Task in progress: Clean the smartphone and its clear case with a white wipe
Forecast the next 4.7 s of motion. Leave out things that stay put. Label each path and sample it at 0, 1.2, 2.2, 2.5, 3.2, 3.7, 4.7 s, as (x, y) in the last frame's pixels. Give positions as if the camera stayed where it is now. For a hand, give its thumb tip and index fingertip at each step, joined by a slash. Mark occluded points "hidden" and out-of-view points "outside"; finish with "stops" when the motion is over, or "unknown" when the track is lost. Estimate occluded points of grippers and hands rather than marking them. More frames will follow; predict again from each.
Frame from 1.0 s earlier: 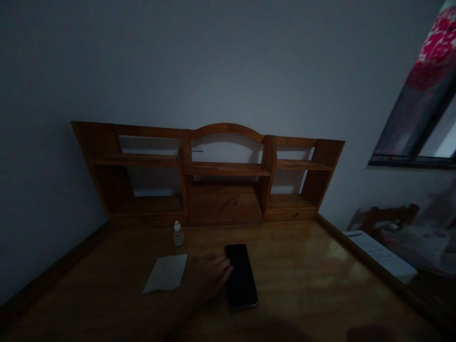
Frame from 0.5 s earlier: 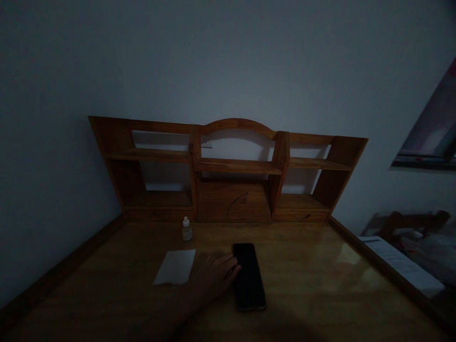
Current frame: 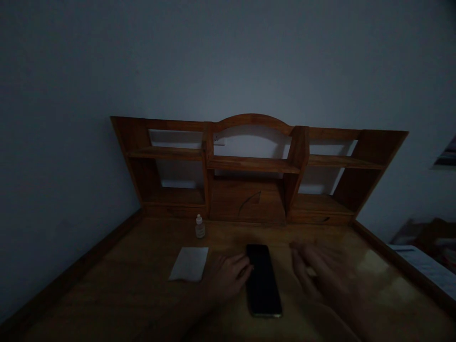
black smartphone: (263, 279) (263, 279) (264, 276) (263, 273) (266, 275) (267, 275) (257, 262)
clear phone case: (263, 281) (263, 281) (264, 277) (263, 274) (266, 275) (267, 275) (257, 263)
left hand: (249, 267)/(249, 270) (252, 263)/(254, 251) (261, 283)/(261, 257) (259, 285)/(260, 254) (262, 288)/(267, 260) (260, 288)/(265, 259) (251, 253)/(256, 248)

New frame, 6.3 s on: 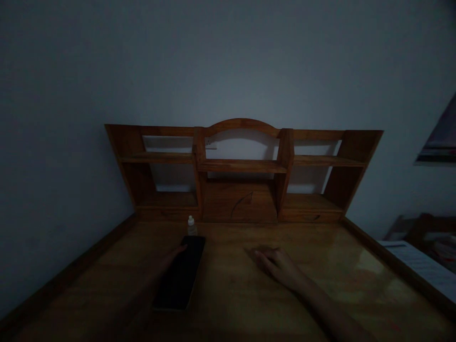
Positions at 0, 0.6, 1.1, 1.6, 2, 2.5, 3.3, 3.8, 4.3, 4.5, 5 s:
black smartphone: hidden hidden (255, 257) (256, 260) (255, 264) (256, 267) (259, 264) (259, 266) (259, 267) (261, 262) (255, 275)
clear phone case: hidden hidden (255, 259) (256, 261) (255, 265) (256, 269) (259, 266) (259, 268) (259, 268) (261, 264) (255, 276)
right hand: (259, 254)/(258, 268) (258, 255)/(259, 269) (268, 235)/(250, 253) (258, 246)/(252, 245) (256, 248)/(251, 246) (255, 250)/(250, 249) (258, 246)/(253, 250) (258, 247)/(254, 253) (258, 247)/(253, 253) (260, 244)/(256, 252) (250, 258)/(248, 262)

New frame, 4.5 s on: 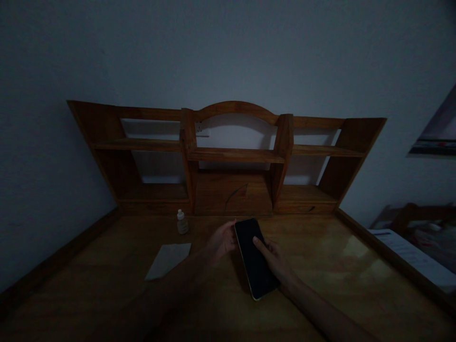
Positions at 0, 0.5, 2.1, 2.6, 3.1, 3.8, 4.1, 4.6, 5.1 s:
black smartphone: (256, 257) (251, 272) (250, 272) (256, 256) (255, 259) (258, 259) (258, 260) (257, 270) (264, 254)
clear phone case: (256, 259) (250, 273) (249, 272) (255, 257) (255, 260) (257, 260) (257, 261) (256, 271) (262, 256)
left hand: (238, 222)/(245, 227) (248, 224)/(243, 241) unknown
right hand: (256, 239)/(251, 246) (246, 254)/(243, 258) (246, 256)/(246, 262) (255, 240)/(251, 246) (254, 242)/(252, 251) (257, 242)/(254, 251) (256, 243)/(254, 252) (254, 250)/(251, 259) (262, 234)/(255, 242)

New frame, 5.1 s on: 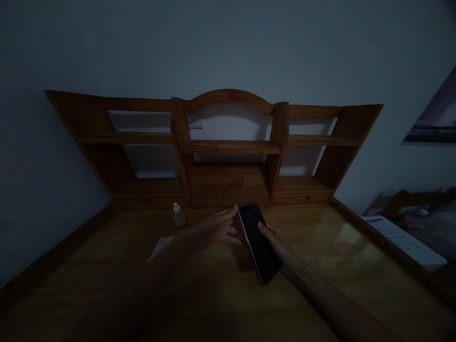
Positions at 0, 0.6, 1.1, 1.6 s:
left hand: (238, 208)/(249, 217) (237, 210)/(243, 206) (239, 214)/(243, 210) (240, 217)/(240, 214)
right hand: (257, 223)/(251, 231) (255, 224)/(250, 231) (252, 226)/(247, 232) (253, 226)/(254, 214)

